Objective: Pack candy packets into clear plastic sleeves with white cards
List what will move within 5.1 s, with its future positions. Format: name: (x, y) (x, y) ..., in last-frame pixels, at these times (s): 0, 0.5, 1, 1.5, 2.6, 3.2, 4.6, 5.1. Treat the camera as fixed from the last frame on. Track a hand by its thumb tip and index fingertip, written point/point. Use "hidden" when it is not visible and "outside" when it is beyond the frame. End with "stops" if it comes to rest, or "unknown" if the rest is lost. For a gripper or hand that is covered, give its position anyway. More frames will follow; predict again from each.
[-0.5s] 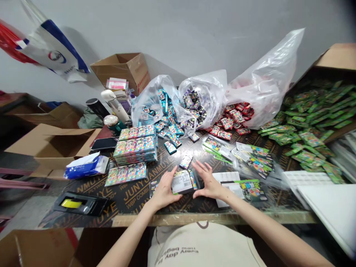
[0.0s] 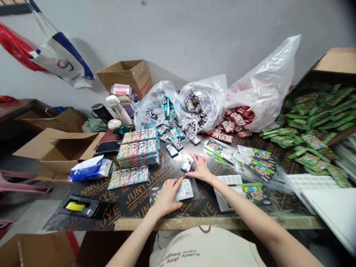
clear plastic sleeve with printed card: (173, 191) (168, 194) (171, 192) (175, 188) (176, 186) (177, 186) (197, 174) (189, 182)
dark purple candy packet: (187, 164) (183, 177) (199, 181) (198, 187) hidden hidden hidden hidden
red candy packet: hidden hidden hidden hidden (198, 166) (201, 175) (217, 169) hidden
left hand: (181, 204)/(183, 178) (192, 179)/(192, 172) (185, 205)/(184, 175) (183, 199)/(184, 172) (191, 163)/(194, 165) (190, 199)/(188, 170) (204, 183)/(197, 158) (188, 189)/(193, 172)
right hand: (189, 170)/(190, 153) (187, 190)/(181, 167) (201, 191)/(194, 169) (201, 198)/(191, 173) (205, 162)/(200, 154) (203, 185)/(200, 165) (217, 184)/(217, 158) (267, 139)/(272, 125)

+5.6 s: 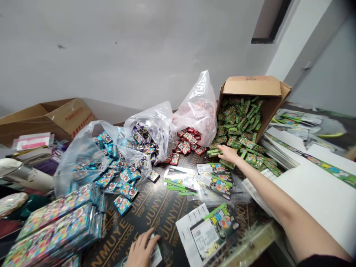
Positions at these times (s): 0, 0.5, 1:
green candy packet: (214, 153) (178, 215) (164, 227)
right hand: (220, 154)/(216, 148) (190, 182)/(188, 173) (167, 240)/(160, 209)

